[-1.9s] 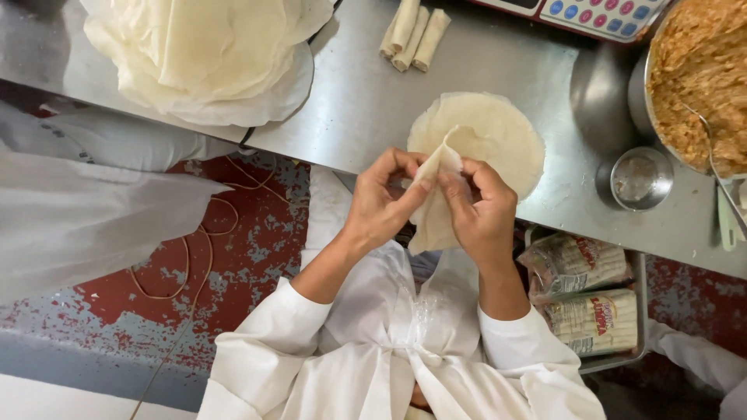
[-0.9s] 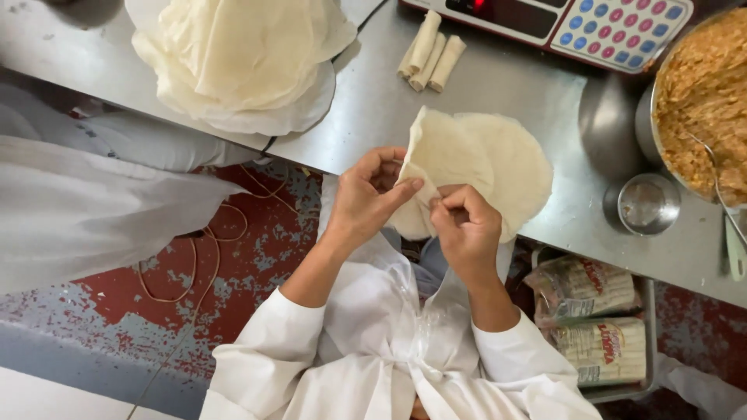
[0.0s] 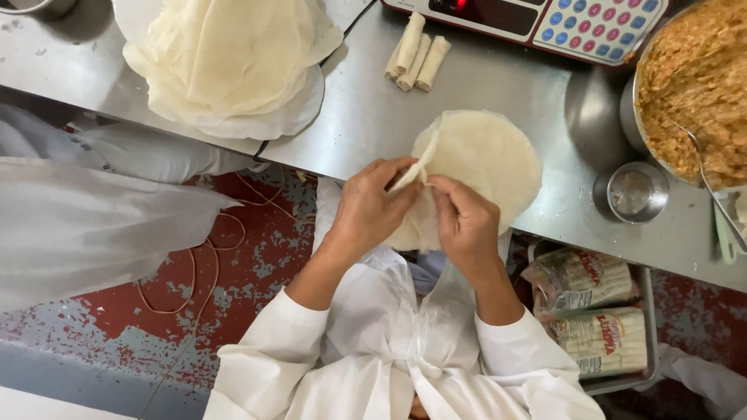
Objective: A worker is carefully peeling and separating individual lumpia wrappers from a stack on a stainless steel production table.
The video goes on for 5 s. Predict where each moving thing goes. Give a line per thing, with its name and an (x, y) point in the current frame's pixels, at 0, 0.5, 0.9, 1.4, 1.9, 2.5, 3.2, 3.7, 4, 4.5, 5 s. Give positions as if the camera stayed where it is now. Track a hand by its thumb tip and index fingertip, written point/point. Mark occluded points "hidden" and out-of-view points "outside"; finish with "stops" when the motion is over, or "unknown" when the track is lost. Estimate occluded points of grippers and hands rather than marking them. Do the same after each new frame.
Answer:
small bunch of round lumpia wrappers: (423, 189) (425, 191) (425, 198) (413, 168) (272, 134) (413, 177) (434, 184) (444, 181) (488, 185) (492, 218) (497, 200)
thin round lumpia wrapper: hidden hidden hidden (468, 196) (570, 171) (304, 46) stops
thin round lumpia wrapper: hidden hidden hidden hidden hidden hidden hidden hidden (451, 181) (460, 211) (463, 196)
left hand: (413, 185)/(408, 158) (391, 173)/(399, 164) (390, 180)/(398, 174) (376, 148)/(377, 154) (236, 145)/(236, 123) (371, 188)/(376, 164) (439, 186)/(416, 198) (437, 171)/(433, 170) (456, 179)/(449, 166) (476, 185)/(482, 180) (479, 190)/(472, 172)
right hand: (442, 182)/(435, 176) (470, 171)/(473, 167) (474, 164)/(479, 163) (507, 152)/(501, 159) (613, 151)/(601, 143) (485, 219)/(465, 178) (450, 189)/(444, 185) (464, 202)/(458, 194) (497, 184)/(496, 182) (513, 197)/(526, 185) (520, 204)/(524, 191)

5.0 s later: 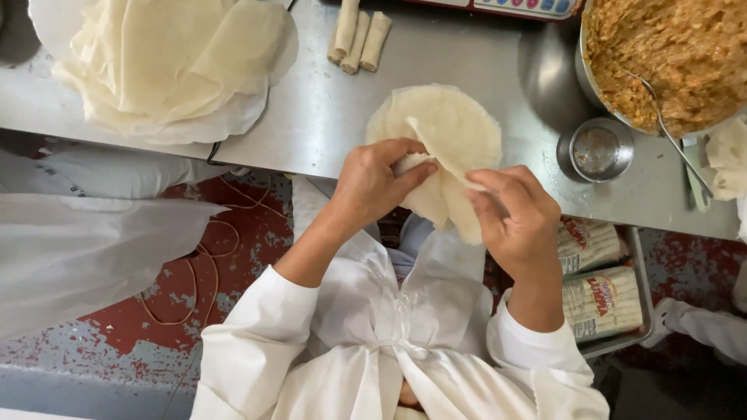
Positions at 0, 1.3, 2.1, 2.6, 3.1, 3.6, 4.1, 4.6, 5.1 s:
small bunch of round lumpia wrappers: (451, 181) (540, 157) (460, 214) (410, 148) (406, 153) (400, 165) (406, 166) (410, 173) (418, 169)
thin round lumpia wrapper: (420, 181) (421, 153) (190, 88) stops
left hand: (434, 173)/(425, 155) (400, 125)/(403, 131) (414, 213)/(395, 144) (381, 176)/(385, 160) (380, 184)/(383, 175) (386, 185)/(387, 178) (388, 176)/(396, 163) (413, 158)/(402, 143) (404, 147)/(412, 144)
right hand: (470, 183)/(472, 169) (598, 165)/(615, 143) (477, 190)/(471, 178) (393, 189)/(401, 165) (379, 199)/(389, 172) (419, 185)/(415, 177) (421, 170)/(419, 159) (418, 179)/(438, 158) (435, 166)/(450, 133)

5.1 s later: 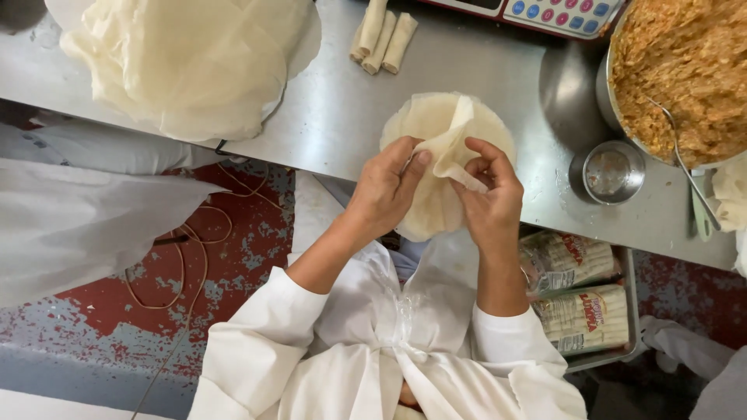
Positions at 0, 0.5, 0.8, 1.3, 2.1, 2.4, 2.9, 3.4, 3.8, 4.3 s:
small bunch of round lumpia wrappers: (434, 177) (450, 175) (443, 172) (392, 135) (389, 142) (386, 136) (389, 132) (397, 144) (393, 174) (397, 177)
thin round lumpia wrapper: (461, 157) (508, 187) (537, 197) (622, 150) (211, 4) stops
left hand: (423, 154)/(431, 151) (405, 136)/(410, 139) (393, 126)/(393, 138) (328, 117)/(343, 121) (341, 174)/(340, 157) (371, 195)/(360, 175) (364, 177)/(363, 177) (374, 174)/(354, 126) (357, 152)/(363, 127) (368, 143)/(375, 124)
right hand: (450, 175)/(469, 144) (541, 158)/(531, 162) (583, 175)/(578, 174) (681, 122)/(647, 117) (396, 179)/(397, 173) (378, 181)/(375, 179) (374, 178)/(379, 167) (397, 181)/(371, 170) (434, 169)/(414, 144) (435, 162)/(430, 138)

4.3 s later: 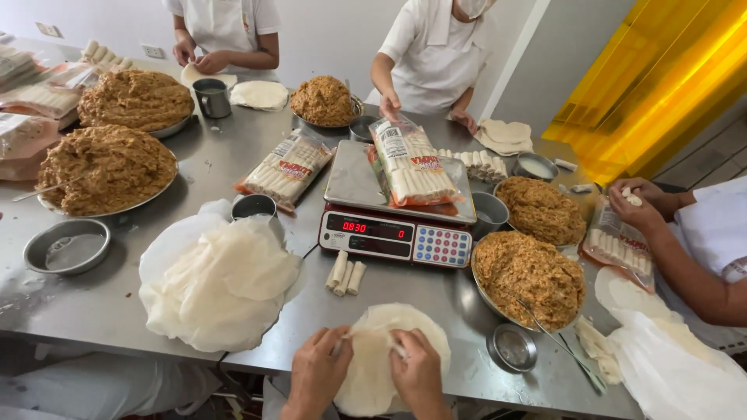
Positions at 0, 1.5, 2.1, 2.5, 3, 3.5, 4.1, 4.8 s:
small bunch of round lumpia wrappers: (368, 371) (367, 352) (368, 341) (373, 337) (359, 337) (359, 365) (372, 360) (369, 357)
thin round lumpia wrapper: hidden (297, 274) (254, 300) stops
left hand: (344, 345)/(348, 331) (324, 331)/(329, 324) (362, 356)/(361, 345) (351, 357)/(351, 347) (331, 364)/(361, 347) (294, 381)/(313, 375) (360, 400)/(359, 381) (330, 388)/(326, 376)
right hand: (395, 355)/(388, 336) (326, 328)/(328, 298) (371, 345)/(369, 344) (369, 346)/(364, 349) (358, 376)/(360, 376) (378, 396)/(381, 400) (370, 391)/(365, 387) (377, 401)/(374, 402)

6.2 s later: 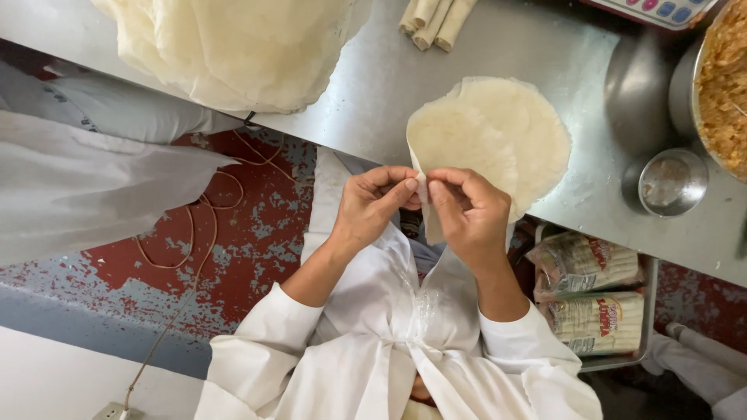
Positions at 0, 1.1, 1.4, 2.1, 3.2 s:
small bunch of round lumpia wrappers: (453, 157) (477, 162) (468, 159) (465, 140) (486, 149)
left hand: (417, 183)/(423, 178) (418, 160)/(424, 143) (436, 174)/(436, 157) (421, 150)/(441, 130) (439, 157)/(456, 151)
right hand: (436, 180)/(433, 177) (463, 231)/(470, 211) (435, 181)/(452, 163) (429, 190)/(432, 193) (461, 187)/(458, 186)

